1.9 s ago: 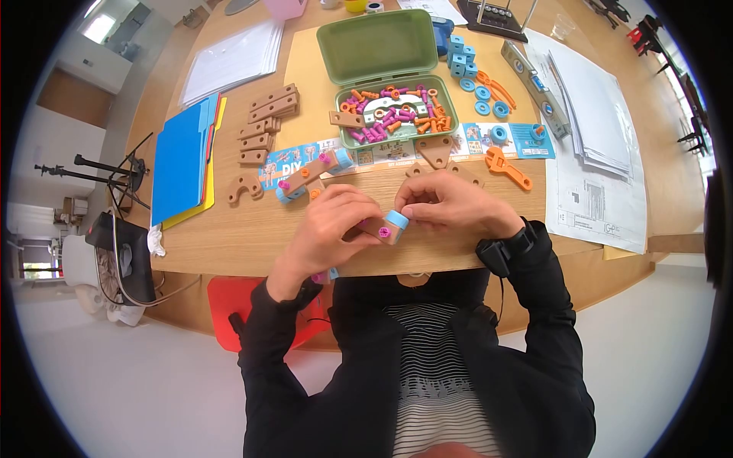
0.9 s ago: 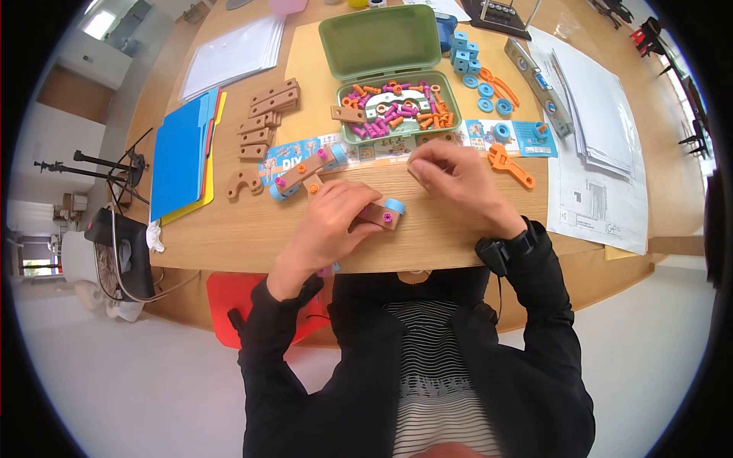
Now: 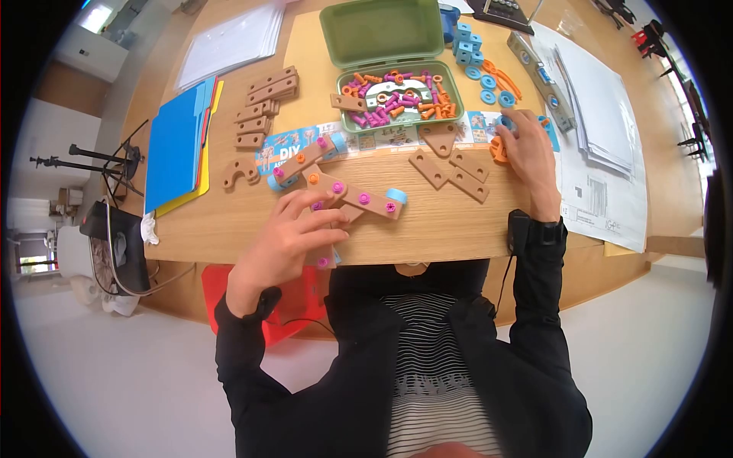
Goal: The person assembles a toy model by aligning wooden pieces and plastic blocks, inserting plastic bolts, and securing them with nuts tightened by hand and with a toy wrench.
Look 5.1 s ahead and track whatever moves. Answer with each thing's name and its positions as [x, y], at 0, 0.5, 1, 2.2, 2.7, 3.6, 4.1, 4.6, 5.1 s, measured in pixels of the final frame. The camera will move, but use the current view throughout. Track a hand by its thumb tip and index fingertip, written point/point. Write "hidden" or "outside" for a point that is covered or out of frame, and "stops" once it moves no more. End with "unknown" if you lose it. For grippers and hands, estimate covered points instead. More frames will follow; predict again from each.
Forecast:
wooden toy model with pink bolts and blue wheels: [331, 194] [333, 186] [314, 179] [315, 203] [320, 203] stops
blue wheel with orange bolt: [544, 120] [545, 122] [546, 123] [436, 195] [407, 212] [402, 205] [404, 196] [406, 191] [406, 189]
left hand: [312, 242]/[340, 237] [322, 241]/[343, 233] [335, 234]/[349, 219] [370, 216]/[365, 188] [377, 205]/[374, 179] [375, 201]/[374, 173] [376, 198]/[375, 166] [375, 192]/[373, 164] [376, 191]/[374, 163]
right hand: [502, 127]/[505, 113] [513, 123]/[517, 105] [545, 127]/[552, 110] [434, 201]/[437, 174] [400, 223]/[401, 197] [393, 217]/[407, 191] [394, 210]/[414, 190] [407, 206]/[410, 193] [408, 203]/[413, 187]

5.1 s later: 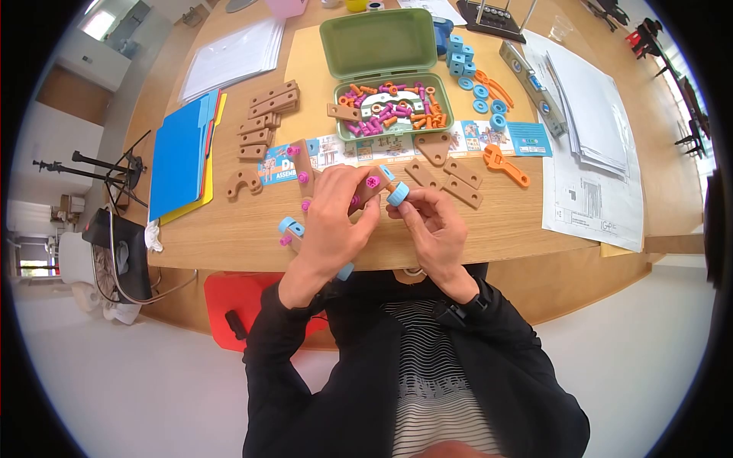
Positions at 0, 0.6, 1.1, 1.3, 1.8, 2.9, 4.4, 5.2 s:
left hand: [372, 198]/[369, 171] [374, 199]/[372, 171] [374, 199]/[371, 171] [373, 199]/[371, 171] [374, 198]/[371, 171] [389, 208]/[374, 169] [371, 202]/[368, 170] [373, 204]/[372, 172]

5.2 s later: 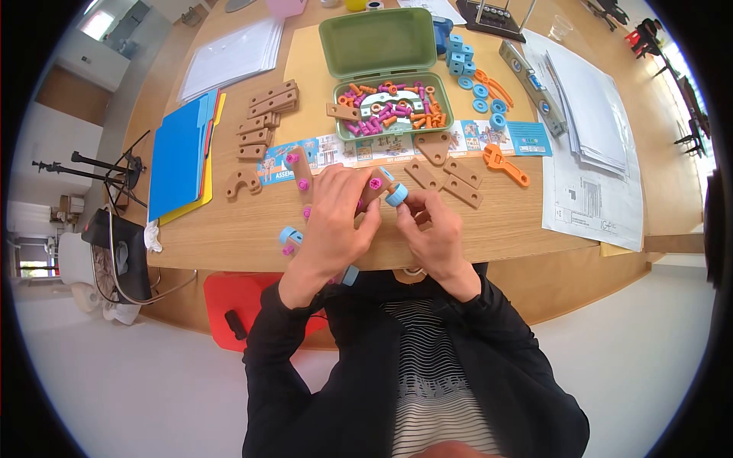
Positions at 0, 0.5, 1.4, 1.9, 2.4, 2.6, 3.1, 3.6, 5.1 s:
right hand: [398, 210]/[407, 200] [399, 208]/[407, 201] [396, 210]/[400, 207] [392, 215]/[405, 199] [396, 205]/[397, 188] [397, 205]/[401, 182] [392, 206]/[393, 192] [399, 199]/[397, 189] [396, 209]/[403, 199]

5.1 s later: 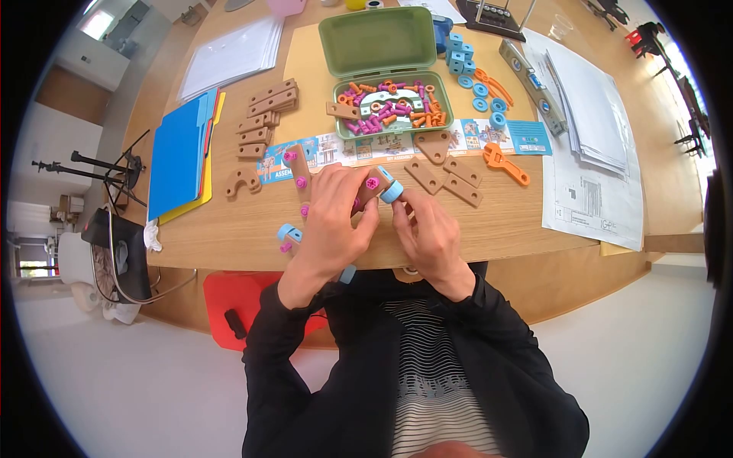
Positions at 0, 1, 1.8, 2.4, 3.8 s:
wooden toy model with pink bolts and blue wheels: [318, 210] [317, 209] [319, 211] [318, 209] [319, 183]
blue wheel with orange bolt: [392, 192] [391, 191] [393, 190] [390, 194] [363, 239]
left hand: [368, 201]/[369, 171] [369, 202]/[370, 171] [374, 203]/[373, 172] [372, 204]/[374, 174] [340, 231]/[368, 219]
right hand: [396, 207]/[403, 198] [397, 205]/[404, 196] [396, 200]/[395, 200] [396, 206]/[402, 197] [411, 203]/[410, 205]

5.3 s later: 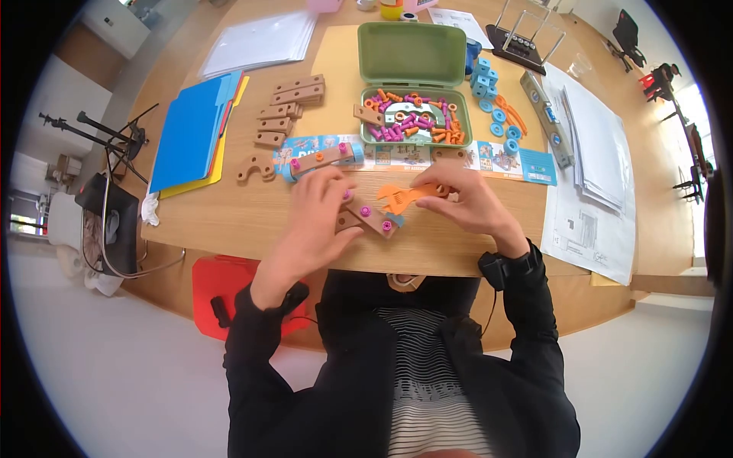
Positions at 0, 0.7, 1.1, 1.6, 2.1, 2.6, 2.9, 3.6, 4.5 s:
orange toy wrench: [415, 195] [395, 208] [395, 206] [399, 184] [416, 186] [435, 180] [435, 180] [435, 180] [421, 190]
left hand: [354, 229]/[353, 184] [345, 231]/[316, 178] [346, 231]/[320, 175] [344, 232]/[329, 174] [365, 223]/[369, 208] [367, 217]/[366, 208] [356, 223]/[366, 207] [319, 220]/[322, 210] [319, 221]/[312, 204]
right hand: [421, 202]/[419, 185] [401, 217]/[399, 199] [400, 214]/[399, 201] [406, 192]/[399, 178] [415, 192]/[413, 184] [383, 210]/[384, 206] [384, 209]/[384, 203] [385, 205]/[383, 198] [429, 192]/[432, 176]

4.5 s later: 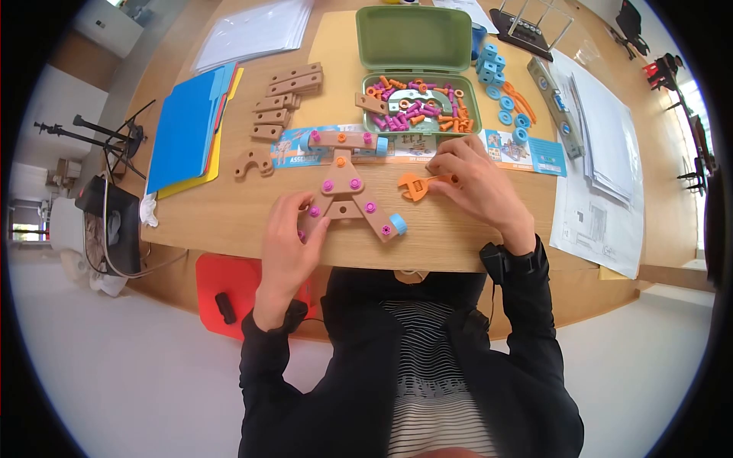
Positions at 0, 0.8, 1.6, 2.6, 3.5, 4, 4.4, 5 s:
wooden toy model with pink bolts and blue wheels: [341, 182] [361, 185] stops
orange toy wrench: [428, 183] [368, 223] [352, 226] [434, 174] [442, 175] stops
left hand: [321, 218]/[313, 201] [342, 229]/[328, 206] [336, 233]/[326, 208] [331, 219]/[327, 207] [332, 214]/[324, 211] stops
right hand: [436, 185]/[440, 168] [371, 229]/[380, 218] [361, 236]/[368, 230] [439, 178]/[447, 172] [392, 215]/[394, 205] stops

